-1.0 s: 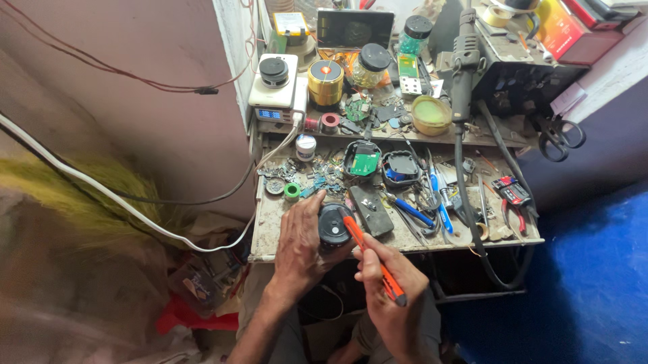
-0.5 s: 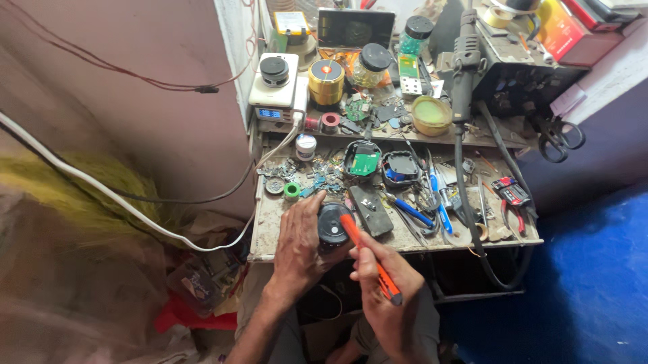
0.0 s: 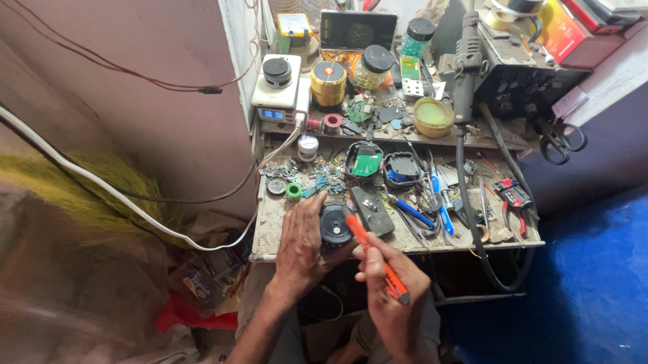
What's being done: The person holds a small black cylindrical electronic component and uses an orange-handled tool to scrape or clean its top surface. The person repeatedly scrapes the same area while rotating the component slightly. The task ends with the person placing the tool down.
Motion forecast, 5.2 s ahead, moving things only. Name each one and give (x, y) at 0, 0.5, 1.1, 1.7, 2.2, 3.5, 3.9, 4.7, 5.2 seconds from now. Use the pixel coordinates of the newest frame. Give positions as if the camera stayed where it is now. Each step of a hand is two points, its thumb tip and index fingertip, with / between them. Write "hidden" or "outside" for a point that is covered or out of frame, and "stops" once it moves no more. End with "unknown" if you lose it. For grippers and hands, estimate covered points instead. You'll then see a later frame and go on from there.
orange utility knife: (376, 258) (376, 253) (364, 257) (369, 253) (375, 253) (466, 213) (420, 196) (425, 199) (425, 199)
left hand: (353, 246)/(321, 191) (355, 251)/(312, 188) (354, 252)/(314, 187) (355, 252)/(314, 188) (354, 250)/(314, 188) (348, 242)/(319, 205) (348, 243)/(325, 203) (351, 244)/(316, 190) (351, 241)/(312, 188)
right hand: (371, 252)/(369, 234) (372, 245)/(368, 230) (360, 251)/(354, 234) (365, 247)/(360, 230) (369, 247)/(364, 231) (451, 214)/(450, 216) (420, 193)/(431, 185) (437, 204)/(445, 206) (438, 205)/(448, 207)

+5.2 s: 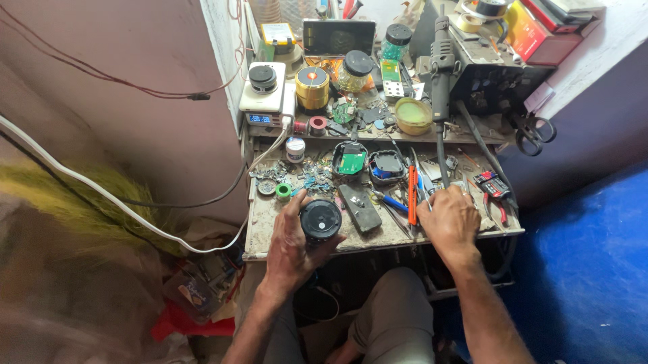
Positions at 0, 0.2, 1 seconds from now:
blue and white toothbrush: (426, 189) (441, 184) (361, 226)
right hand: (426, 202)/(435, 203) (450, 189)/(459, 193) (393, 264)/(377, 239)

